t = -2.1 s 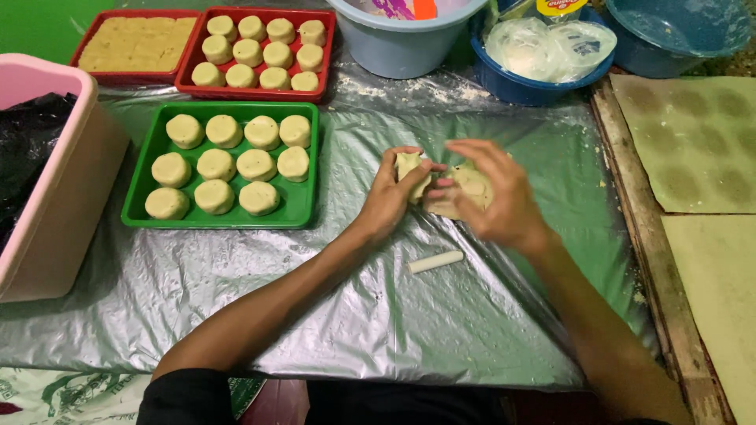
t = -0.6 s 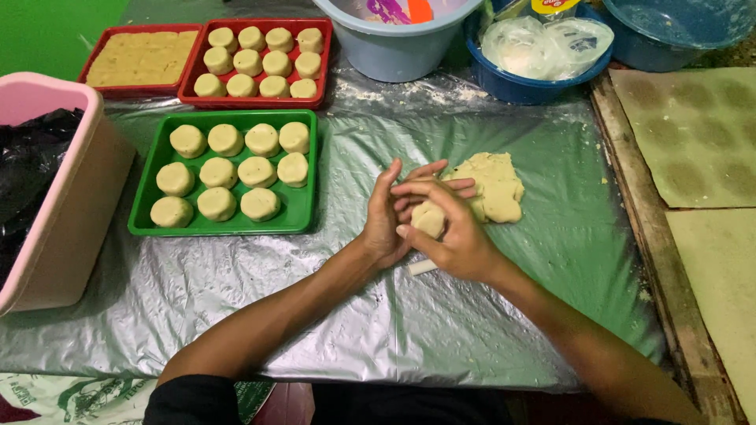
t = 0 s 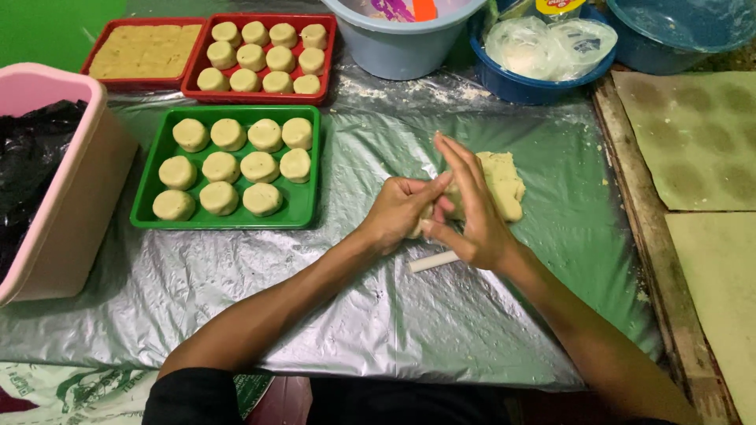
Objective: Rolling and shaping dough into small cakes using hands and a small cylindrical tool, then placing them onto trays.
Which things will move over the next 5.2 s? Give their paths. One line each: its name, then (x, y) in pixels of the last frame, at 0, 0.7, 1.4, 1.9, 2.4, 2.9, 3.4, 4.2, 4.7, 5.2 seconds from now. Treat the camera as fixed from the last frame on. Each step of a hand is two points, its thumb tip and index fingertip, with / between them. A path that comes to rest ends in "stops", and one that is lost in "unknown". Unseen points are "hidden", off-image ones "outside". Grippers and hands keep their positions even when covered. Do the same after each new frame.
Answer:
small round dough piece: (423, 220) (446, 190) (404, 190) (397, 196) (407, 206) (425, 208) (452, 209) (401, 200) (427, 201) (393, 193)
left hand: (445, 175)/(445, 205) (386, 150)/(439, 170) (363, 128)/(392, 85) (330, 136)/(376, 86) (375, 178)/(364, 93) (420, 228)/(408, 115) (472, 276)/(438, 142) (383, 164)/(360, 98) (436, 224)/(415, 128) (378, 138)/(392, 142)
right hand: (419, 225)/(434, 141) (411, 169)/(410, 172) (400, 201)/(413, 117) (384, 212)/(396, 127) (421, 191)/(399, 146) (432, 203)/(414, 140) (458, 151)/(457, 99) (418, 193)/(396, 150) (436, 172)/(421, 126) (391, 215)/(397, 171)

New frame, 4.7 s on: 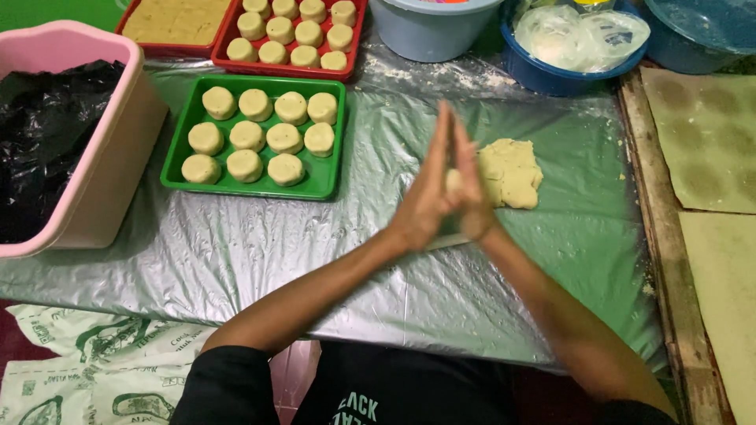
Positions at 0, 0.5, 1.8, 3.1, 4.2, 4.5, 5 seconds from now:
small round dough piece: (454, 182) (417, 173) (457, 180) stops
left hand: (464, 204)/(447, 107) (405, 117)/(417, 123) (475, 197)/(439, 138) (470, 186)/(444, 131) (462, 180)/(441, 132) (457, 162)/(446, 138) (470, 191)/(448, 136)
right hand: (467, 153)/(452, 105) (413, 196)/(423, 151) (427, 180)/(430, 168) (435, 186)/(438, 159) (429, 191)/(432, 151) (420, 192)/(433, 168) (425, 195)/(432, 173)

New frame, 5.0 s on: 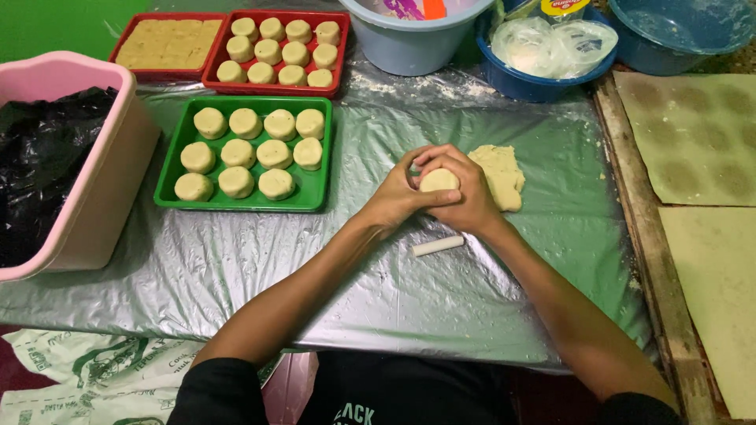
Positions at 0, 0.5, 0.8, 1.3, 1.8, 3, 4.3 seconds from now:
left hand: (456, 196)/(434, 145) (444, 178)/(428, 147) (445, 188)/(427, 142) (446, 191)/(426, 139) (439, 175)/(424, 140) (450, 192)/(421, 144) (441, 180)/(427, 147)
right hand: (414, 202)/(420, 180) (411, 203)/(417, 182) (406, 216)/(405, 174) (415, 201)/(415, 170) (407, 214)/(411, 178) (420, 211)/(412, 182) (413, 209)/(417, 182)

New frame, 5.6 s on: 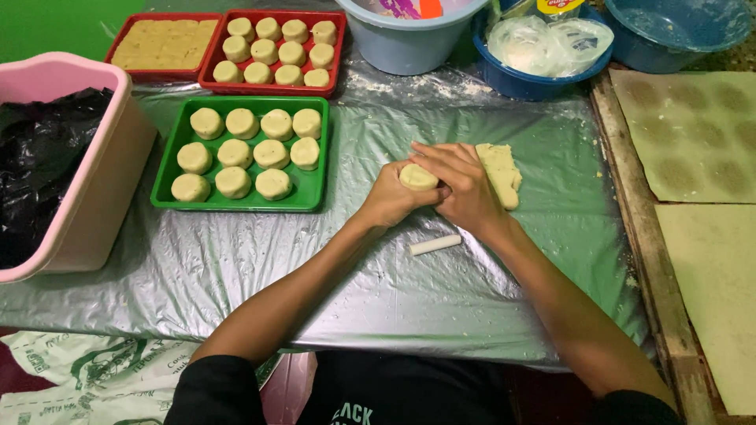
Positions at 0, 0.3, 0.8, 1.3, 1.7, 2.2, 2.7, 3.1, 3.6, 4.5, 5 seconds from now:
small round dough piece: (418, 178) (418, 181) (415, 182) (413, 180) (411, 179) (409, 175) (408, 167) (421, 166) (438, 182) (430, 179) (410, 117)
left hand: (450, 197)/(440, 178) (446, 201)/(440, 180) (444, 201)/(438, 181) (448, 200)/(436, 182) (449, 196)/(434, 178) (443, 193)/(429, 176) (428, 160)/(420, 145) (436, 162)/(413, 135) (438, 172)/(413, 135) (438, 174)/(408, 141) (438, 185)/(439, 173)
right hand: (425, 180)/(410, 157) (423, 186)/(402, 163) (409, 187)/(395, 169) (413, 185)/(395, 168) (421, 187)/(398, 170) (423, 184)/(400, 161) (406, 197)/(411, 143) (418, 182)/(426, 149) (410, 194)/(414, 171) (430, 193)/(419, 164) (402, 154)/(389, 96)

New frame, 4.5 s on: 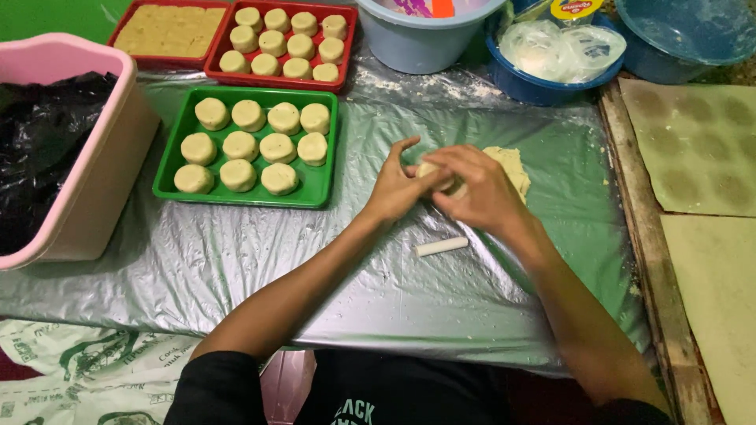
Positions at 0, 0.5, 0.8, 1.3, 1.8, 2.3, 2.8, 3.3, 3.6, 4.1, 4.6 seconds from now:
small round dough piece: (435, 176) (417, 113) (312, 172) (304, 174) (295, 183) (308, 178) stops
large dough lump: (503, 174) (503, 174) (503, 174) (503, 174) (503, 174) (503, 174) (493, 183) (495, 183) (486, 189) (489, 185) (487, 177)
left hand: (445, 171)/(415, 137) (445, 183)/(445, 171) (454, 192)/(447, 168) (454, 185)/(446, 171) (445, 184)/(439, 170) (440, 197)/(434, 177) (462, 221)/(451, 170) (466, 212)/(454, 155) (465, 204)/(445, 145) (456, 197)/(432, 134) (441, 170)/(444, 143)
right hand: (436, 191)/(427, 160) (413, 150)/(403, 90) (315, 193)/(292, 156) (304, 186)/(294, 152) (304, 189)/(296, 174) (316, 180)/(313, 163) (498, 159)/(519, 145) (505, 134)/(497, 146) (467, 174)/(460, 164) (433, 164)/(465, 172) (472, 143)/(484, 157)

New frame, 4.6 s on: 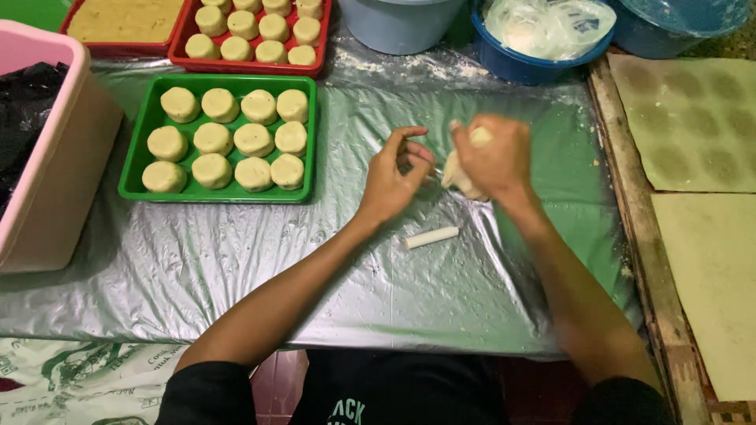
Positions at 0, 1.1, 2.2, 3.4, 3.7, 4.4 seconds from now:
large dough lump: (470, 165) (439, 159) (421, 176) (439, 155) (446, 159) (438, 175)
left hand: (424, 161)/(426, 133) (457, 185)/(436, 165) (439, 159)/(442, 141) (446, 147)/(433, 152) (447, 158)/(411, 124) (475, 200)/(456, 161)
right hand: (454, 132)/(466, 146) (443, 130)/(421, 127) (455, 139)/(430, 103) (460, 125)/(430, 134) (479, 107)/(460, 141) (481, 132)/(459, 120)

